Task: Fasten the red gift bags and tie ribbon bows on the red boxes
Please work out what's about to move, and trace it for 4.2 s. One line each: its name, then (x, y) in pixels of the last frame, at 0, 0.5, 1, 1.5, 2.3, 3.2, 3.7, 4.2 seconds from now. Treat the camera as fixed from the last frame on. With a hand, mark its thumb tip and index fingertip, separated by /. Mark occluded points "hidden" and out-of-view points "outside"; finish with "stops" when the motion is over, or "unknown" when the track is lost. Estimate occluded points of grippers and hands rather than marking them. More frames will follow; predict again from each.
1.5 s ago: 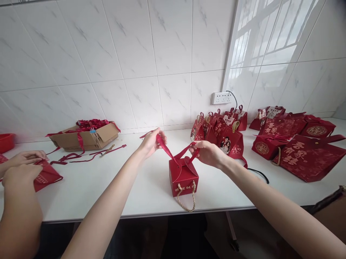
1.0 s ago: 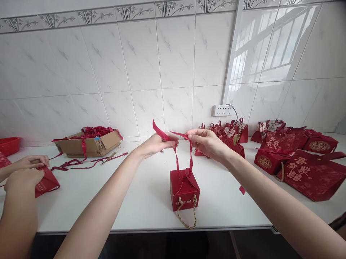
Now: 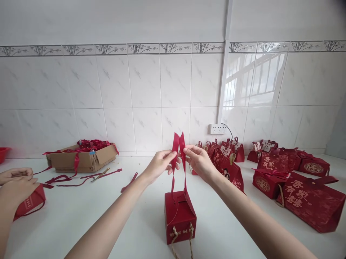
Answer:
red satin ribbon: (180, 157) (178, 157) (176, 168) (180, 181) (176, 195) (179, 200) stops
left hand: (179, 151)/(179, 161) (187, 162)/(180, 169) (177, 154)/(179, 163) (175, 170)/(182, 180) (147, 192)/(149, 200) (140, 207)/(133, 225) (137, 209)/(129, 226) (167, 200)/(163, 208)
right hand: (184, 149)/(184, 151) (177, 153)/(179, 155) (180, 180)/(182, 177) (178, 176)/(174, 172) (203, 183)/(212, 195) (214, 192)/(224, 202) (216, 200)/(225, 207) (190, 200)/(195, 202)

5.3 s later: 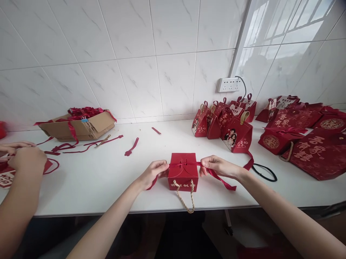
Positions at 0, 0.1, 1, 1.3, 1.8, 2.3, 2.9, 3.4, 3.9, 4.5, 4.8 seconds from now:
red satin ribbon: (183, 164) (184, 163) (182, 156) (182, 157) (182, 158) (181, 156) (183, 158) (183, 158) (183, 154) stops
left hand: (171, 163)/(161, 171) (172, 163)/(163, 172) (180, 174)/(175, 144) (168, 158)/(166, 165) (172, 160)/(172, 171) (169, 161)/(168, 168) (172, 159)/(171, 166) (172, 160)/(168, 165) (180, 152)/(177, 158) (183, 152)/(178, 153) (181, 145)/(179, 147)
right hand: (201, 163)/(207, 174) (201, 163)/(206, 172) (192, 151)/(197, 160) (195, 152)/(188, 159) (198, 156)/(200, 164) (199, 154)/(194, 159) (186, 149)/(188, 156) (185, 153)/(185, 148) (185, 154)/(182, 148) (187, 155)/(183, 159) (185, 154)/(182, 157)

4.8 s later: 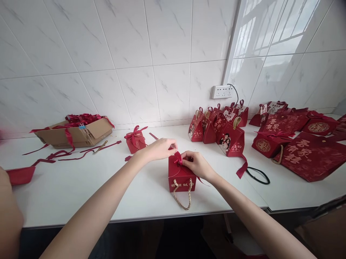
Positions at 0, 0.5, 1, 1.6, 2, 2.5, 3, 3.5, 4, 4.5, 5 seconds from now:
left hand: (177, 151)/(175, 153) (175, 159)/(179, 162) (179, 157)/(183, 161) (184, 158)/(185, 164) (180, 157)/(183, 162) (179, 157)/(182, 165) (173, 160)/(174, 166) (170, 161)/(169, 170) (170, 165)/(169, 172) (173, 164)/(170, 173) (170, 162)/(167, 171)
right hand: (181, 160)/(179, 163) (182, 158)/(181, 160) (183, 157)/(182, 160) (183, 155)/(184, 157) (184, 156)/(185, 157) (186, 160)/(184, 163) (188, 158)/(189, 163) (190, 156)/(191, 165) (190, 162)/(193, 170) (192, 162)/(193, 169) (194, 161)/(194, 171)

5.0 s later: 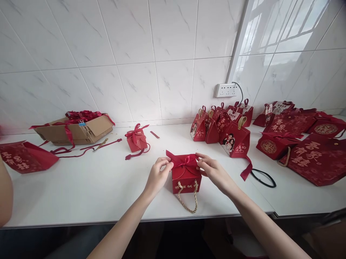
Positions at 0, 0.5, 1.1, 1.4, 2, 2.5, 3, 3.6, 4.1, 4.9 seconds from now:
red square gift box with gold rope handle: (186, 175) (186, 174) (185, 174) (183, 175) (185, 177) (187, 181) stops
left hand: (172, 163)/(169, 172) (175, 159)/(170, 169) (172, 160)/(166, 171) (171, 162)/(165, 172) (178, 151)/(180, 159) (186, 156)/(181, 159) (187, 157)/(181, 157) (185, 159)/(189, 160) (167, 148)/(167, 144) (178, 165)/(171, 173)
right hand: (197, 162)/(197, 172) (193, 159)/(197, 172) (196, 158)/(199, 171) (200, 155)/(196, 164) (204, 165)/(206, 179) (203, 152)/(200, 159) (192, 149)/(192, 153) (186, 158)/(189, 162) (202, 160)/(202, 162) (199, 165)/(201, 178)

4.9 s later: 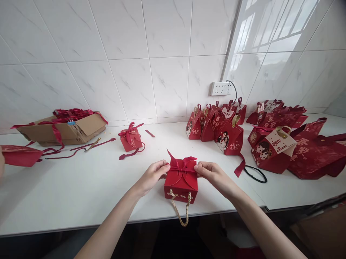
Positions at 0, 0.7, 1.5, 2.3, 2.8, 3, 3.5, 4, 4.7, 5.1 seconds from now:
red square gift box with gold rope handle: (181, 181) (185, 179) (183, 175) (176, 143) (169, 144) (173, 147) (176, 149) (176, 149) (175, 149) (172, 147)
red satin ribbon: (182, 168) (185, 166) (184, 160) (179, 139) (171, 146) (175, 146) (177, 149) (177, 150) (178, 152) (174, 149)
left hand: (173, 165)/(166, 173) (171, 166)/(166, 175) (177, 180)/(173, 161) (159, 140)/(160, 142) (170, 144)/(168, 138) (174, 147)/(168, 135) (177, 152)/(169, 135) (177, 153)/(167, 134) (178, 150)/(168, 139) (174, 147)/(162, 137)
right hand: (194, 164)/(195, 177) (196, 162)/(201, 174) (196, 165)/(192, 159) (175, 158)/(186, 137) (181, 157)/(179, 150) (189, 144)/(188, 149) (188, 141)/(189, 146) (187, 142)/(188, 146) (185, 143)/(187, 147) (181, 147)/(184, 152)

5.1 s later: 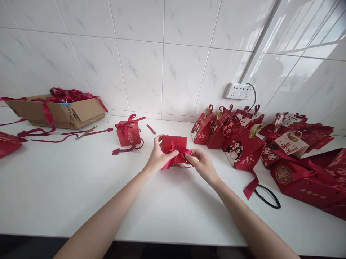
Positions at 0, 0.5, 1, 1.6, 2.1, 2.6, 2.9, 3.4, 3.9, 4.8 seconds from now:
red square gift box with gold rope handle: (174, 150) (174, 149) (174, 150) (176, 151) (177, 152) (177, 152) (178, 152) (179, 152) (181, 153) (182, 153)
left hand: (178, 150)/(164, 136) (177, 148)/(165, 135) (177, 149)/(165, 136) (179, 152)/(167, 137) (180, 153)/(168, 137) (180, 152)/(169, 137) (181, 154)/(170, 138) (182, 154)/(170, 138) (180, 156)/(173, 137) (172, 152)/(169, 139)
right hand: (186, 152)/(188, 158) (181, 167)/(187, 169) (177, 173)/(185, 176) (192, 149)/(192, 156) (193, 149)/(193, 155) (187, 158)/(190, 141) (182, 174)/(193, 137) (181, 160)/(191, 138) stops

